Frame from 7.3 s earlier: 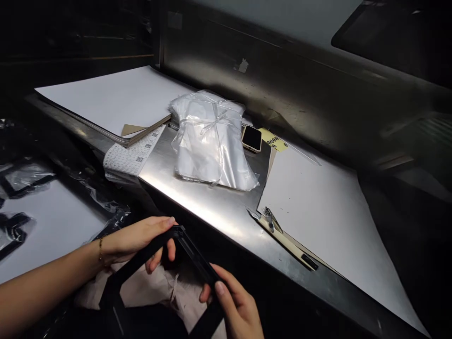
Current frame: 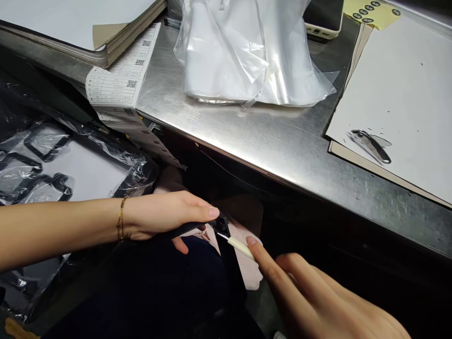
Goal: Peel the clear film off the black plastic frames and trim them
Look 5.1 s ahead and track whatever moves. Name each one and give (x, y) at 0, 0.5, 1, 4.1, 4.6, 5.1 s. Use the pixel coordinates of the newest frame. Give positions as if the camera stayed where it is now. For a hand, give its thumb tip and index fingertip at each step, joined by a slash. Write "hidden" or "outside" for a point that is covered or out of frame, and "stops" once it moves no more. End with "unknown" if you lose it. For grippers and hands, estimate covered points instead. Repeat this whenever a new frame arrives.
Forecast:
black plastic frame: (198, 268) (197, 269) (189, 264) hidden hidden (184, 236)
cream utility knife: hidden hidden (350, 235) (400, 188) stops
clear plastic bag: hidden hidden hidden (200, 169) (295, 257) (271, 237)

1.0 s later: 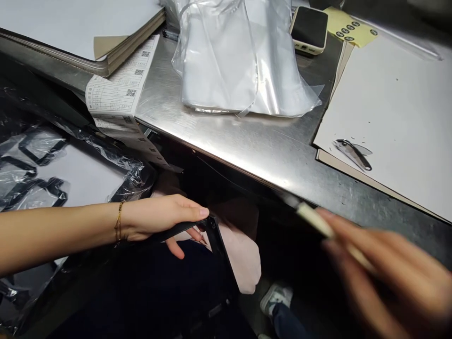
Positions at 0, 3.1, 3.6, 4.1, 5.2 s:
black plastic frame: (185, 268) hidden hidden (180, 240) (173, 246)
cream utility knife: (335, 237) (379, 193) stops
clear plastic bag: hidden (196, 174) (287, 260) (264, 240) hidden
right hand: (341, 232)/(335, 198) (163, 218)/(171, 207) (281, 237)/(261, 242) (293, 224)/(288, 224) unknown

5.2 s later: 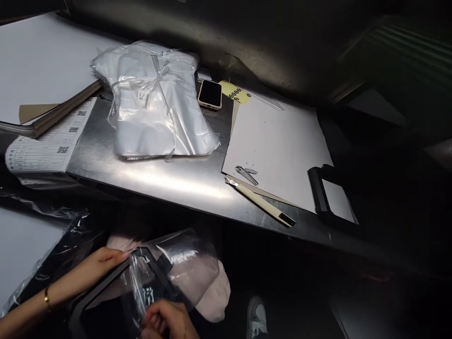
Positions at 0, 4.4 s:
black plastic frame: (335, 199) (158, 249)
left hand: (133, 253)/(120, 273) (108, 227)/(117, 251)

